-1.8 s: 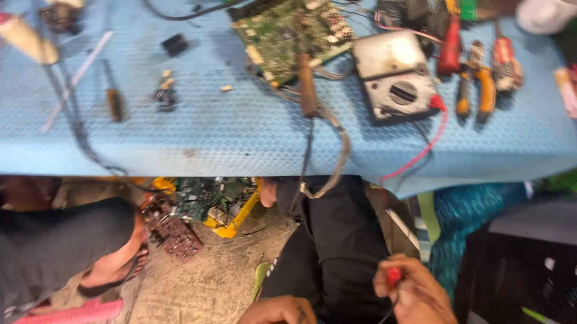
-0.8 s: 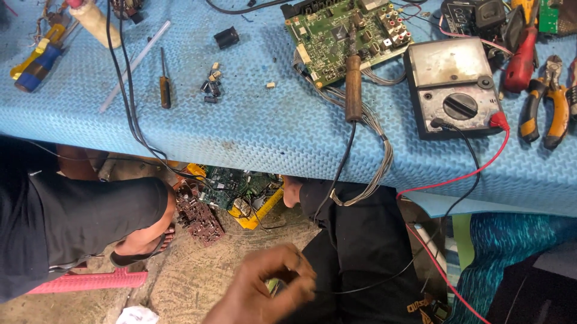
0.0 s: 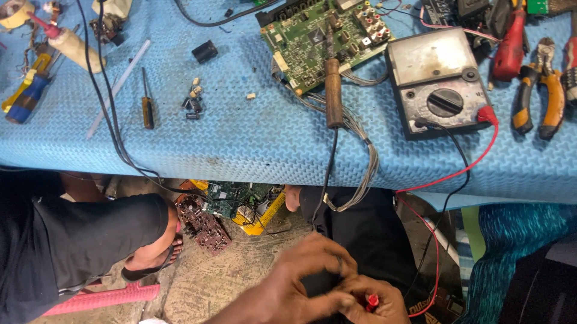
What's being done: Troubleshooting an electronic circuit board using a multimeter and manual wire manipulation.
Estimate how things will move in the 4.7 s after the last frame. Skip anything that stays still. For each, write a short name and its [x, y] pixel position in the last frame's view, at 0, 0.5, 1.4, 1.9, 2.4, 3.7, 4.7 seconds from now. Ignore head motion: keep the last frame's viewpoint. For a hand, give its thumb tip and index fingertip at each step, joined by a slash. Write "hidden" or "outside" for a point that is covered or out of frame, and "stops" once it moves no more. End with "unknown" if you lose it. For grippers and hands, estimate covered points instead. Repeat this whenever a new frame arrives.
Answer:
red multimeter probe: [372, 302] [363, 294] [359, 295] [411, 318] [414, 309] [406, 314] [418, 319]
black multimeter probe: [343, 283] [338, 288] [335, 288] [378, 295] [371, 276] [368, 281] [378, 284]
small cream box capacitor: [251, 95] [255, 89] [252, 100] [350, 257] [362, 280] [362, 283] [362, 285]
left hand: [347, 288]/[347, 268] [232, 99]/[256, 92] [250, 102]/[251, 98] [343, 254]/[342, 252] [356, 281]/[356, 276] [359, 284]/[358, 281] [355, 285]/[358, 275]
right hand: [338, 301]/[336, 289] [329, 291]/[323, 284] [327, 292]/[322, 283] [368, 298]/[369, 296] [372, 287]/[375, 276] [368, 292]/[370, 281] [383, 295]/[378, 283]

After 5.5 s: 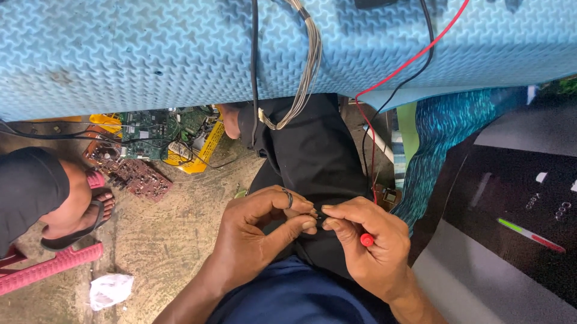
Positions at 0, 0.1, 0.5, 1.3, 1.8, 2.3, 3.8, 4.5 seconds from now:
red multimeter probe: [367, 240] [366, 240] [363, 242] [361, 237] [361, 228] [357, 227] [370, 230] [367, 226]
black multimeter probe: [324, 215] [324, 215] [322, 215] [320, 214] [322, 213] [322, 221] [340, 205] [336, 203]
small cream box capacitor: [316, 219] [315, 219] [314, 218] [305, 224] [307, 225] [312, 224] [333, 207] [331, 206]
left hand: [311, 223]/[308, 214] [311, 222]/[308, 220] [311, 221]/[306, 225] [301, 215]/[300, 219] [307, 213]/[306, 220] [308, 212]/[307, 210] [328, 207]/[322, 211] [325, 201]/[321, 206]
right hand: [331, 220]/[325, 210] [329, 220]/[325, 210] [326, 220]/[323, 211] [324, 220]/[323, 211] [327, 215]/[332, 214] [324, 215]/[327, 217] [347, 218]/[341, 203] [344, 213]/[335, 201]

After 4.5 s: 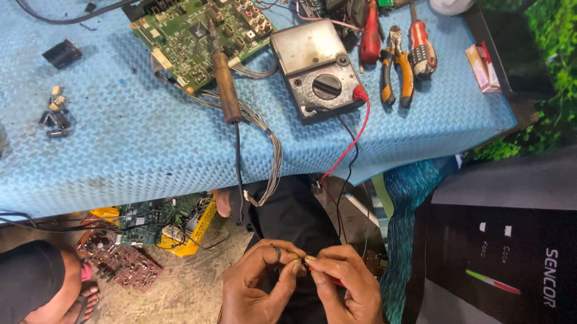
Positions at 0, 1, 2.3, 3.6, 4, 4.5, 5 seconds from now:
red multimeter probe: [334, 280] [334, 280] [333, 283] [320, 256] stops
black multimeter probe: [307, 262] [307, 266] [305, 269] [303, 244] [300, 245] stops
small cream box capacitor: [301, 264] [302, 268] [300, 270] [221, 204] [174, 125] [164, 135] [164, 135]
left hand: [296, 260]/[294, 265] [296, 264]/[296, 266] [295, 266]/[294, 270] [221, 210]/[216, 208] [171, 129]/[170, 127] [55, 91]/[57, 85] [60, 96]/[59, 80]
right hand: [314, 270]/[306, 261] [314, 273]/[307, 265] [310, 275]/[304, 269] [306, 255]/[303, 243] [302, 255]/[300, 244] stops

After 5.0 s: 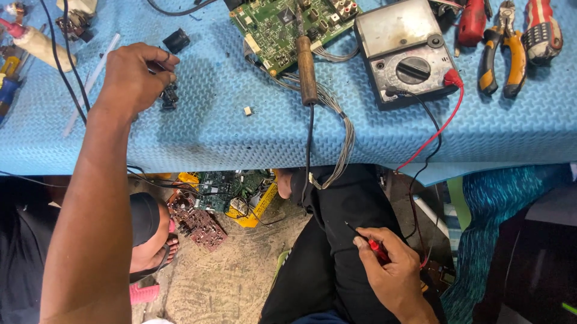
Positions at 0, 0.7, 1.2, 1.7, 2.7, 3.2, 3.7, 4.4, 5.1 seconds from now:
red multimeter probe: [376, 248] [374, 248] [395, 270] [399, 273] [401, 266] [396, 268] [396, 276] stops
black multimeter probe: [356, 231] [354, 231] [380, 257] [411, 261] [390, 260] [382, 258] [370, 260] [369, 259] [368, 256]
small cream box capacitor: [173, 72] [148, 54] [308, 196] [363, 250] [359, 253] [360, 256] [363, 257] [363, 258] [352, 254]
left hand: [172, 75]/[173, 61] [149, 55]/[143, 47] [303, 202]/[296, 190] [359, 254]/[357, 245] [355, 254]/[357, 245] [355, 255]/[356, 244] [356, 257]/[357, 248] [358, 259]/[352, 249] [351, 251]/[345, 248]
right hand: [358, 243]/[358, 232] [357, 244]/[357, 232] [370, 259]/[366, 251] [369, 262]/[364, 254] [382, 265]/[380, 234] [378, 268]/[383, 259] [368, 267]/[369, 257] [367, 265]/[367, 256] [367, 271]/[371, 251]

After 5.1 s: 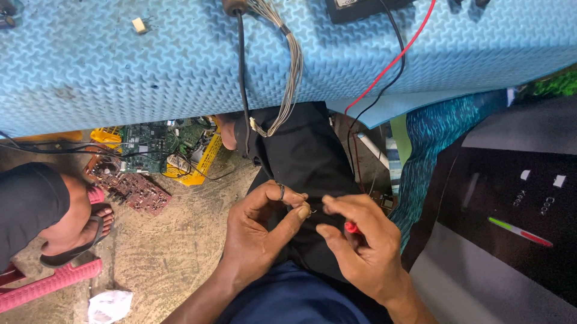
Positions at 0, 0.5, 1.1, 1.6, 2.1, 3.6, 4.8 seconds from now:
red multimeter probe: [352, 229] [326, 221] [321, 220] [320, 219] [319, 218] [335, 204] [339, 213]
black multimeter probe: [325, 211] [318, 213] [314, 213] [314, 210] [312, 210] [314, 191] [314, 198]
small cream box capacitor: [307, 212] [306, 209] [306, 210] [306, 207] [305, 208] [137, 19] [137, 19]
small cream box capacitor: outside outside outside outside outside hidden [23, 5]
left hand: [305, 209]/[299, 206] [305, 209]/[298, 207] [305, 211]/[295, 213] [302, 210]/[292, 206] [301, 209]/[292, 204] outside [38, 11]/outside
right hand: [324, 228]/[327, 205] [333, 225]/[321, 205] [329, 223]/[316, 208] [328, 222]/[316, 206] [324, 223]/[313, 203] [317, 199]/[314, 190] [319, 207]/[315, 196]

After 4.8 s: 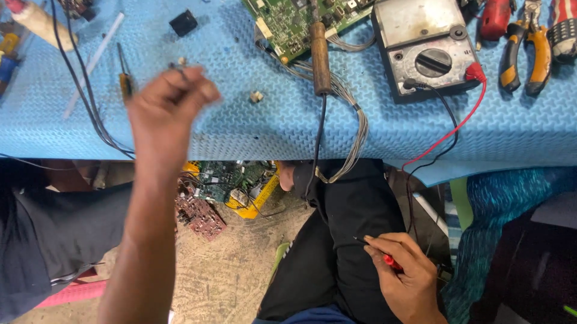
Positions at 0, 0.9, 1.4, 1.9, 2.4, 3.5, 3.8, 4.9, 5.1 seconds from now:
red multimeter probe: [389, 260] [415, 268] [411, 271] [411, 275] [403, 275] [404, 291] [403, 292] [391, 251] [388, 251]
black multimeter probe: [366, 242] [381, 245] [377, 249] [375, 250] [377, 249] [369, 256] [368, 258] [367, 232] [364, 232]
small cream box capacitor: [209, 90] [366, 253] [364, 255] [363, 256] [361, 253] [364, 256] [363, 258] [269, 162] [238, 107]
left hand: [211, 91]/[207, 78] [359, 252]/[356, 243] [360, 254]/[360, 249] [360, 254]/[357, 254] [359, 249]/[352, 255] [363, 254]/[355, 260] [362, 255]/[353, 260] [268, 165]/[264, 161] [236, 110]/[231, 107]
right hand: [370, 252]/[367, 240] [384, 250]/[384, 246] [379, 252]/[381, 250] [379, 256]/[380, 250] [404, 276]/[381, 250] [374, 267]/[370, 256] [374, 269]/[369, 253] [370, 241]/[368, 234] [368, 242]/[364, 234]

